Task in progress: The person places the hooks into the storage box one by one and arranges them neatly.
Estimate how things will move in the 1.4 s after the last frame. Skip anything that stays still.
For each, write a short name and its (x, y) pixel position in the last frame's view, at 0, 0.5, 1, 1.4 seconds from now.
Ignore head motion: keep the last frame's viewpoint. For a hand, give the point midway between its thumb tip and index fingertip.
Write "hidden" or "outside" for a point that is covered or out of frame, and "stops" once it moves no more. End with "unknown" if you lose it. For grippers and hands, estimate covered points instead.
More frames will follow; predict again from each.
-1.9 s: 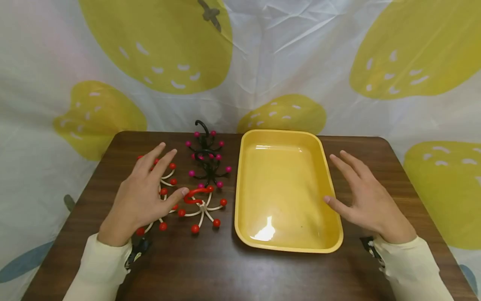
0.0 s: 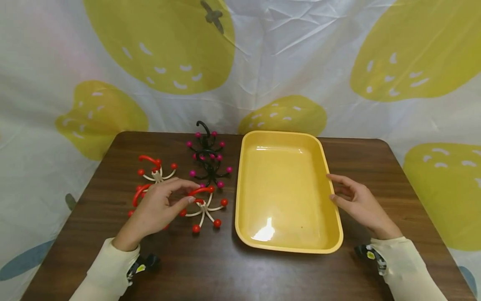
red and white multi-prong hook: (204, 207) (205, 207) (203, 198) (210, 189)
left hand: (203, 192) (204, 189) (203, 180) (210, 169)

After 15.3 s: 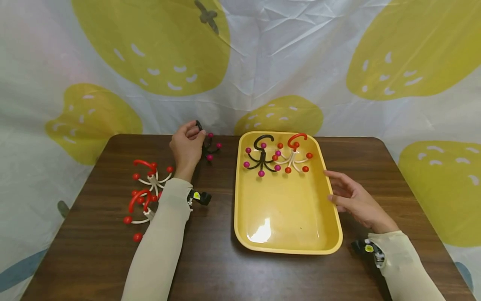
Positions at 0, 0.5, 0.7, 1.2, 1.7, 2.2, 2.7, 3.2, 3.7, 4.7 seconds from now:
black hook with pink balls: (204, 145) (205, 145) (204, 144) (206, 144) (212, 147) (231, 156) (257, 169) (281, 171) (296, 180) (300, 185)
left hand: (205, 127) (204, 127) (203, 126) (204, 124) (211, 124) (231, 131) (256, 141) (283, 147) (300, 158) (306, 166)

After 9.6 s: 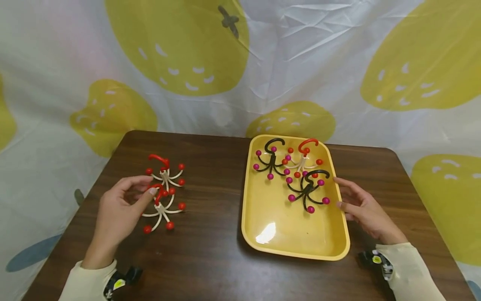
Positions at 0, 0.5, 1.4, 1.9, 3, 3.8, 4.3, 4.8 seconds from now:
red and white multi-prong hook: (160, 208) (160, 208) (162, 205) (164, 195) (193, 182) (222, 179) (241, 179) (261, 178)
left hand: (163, 181) (164, 184) (162, 183) (165, 170) (193, 159) (224, 156) (246, 154) (267, 154)

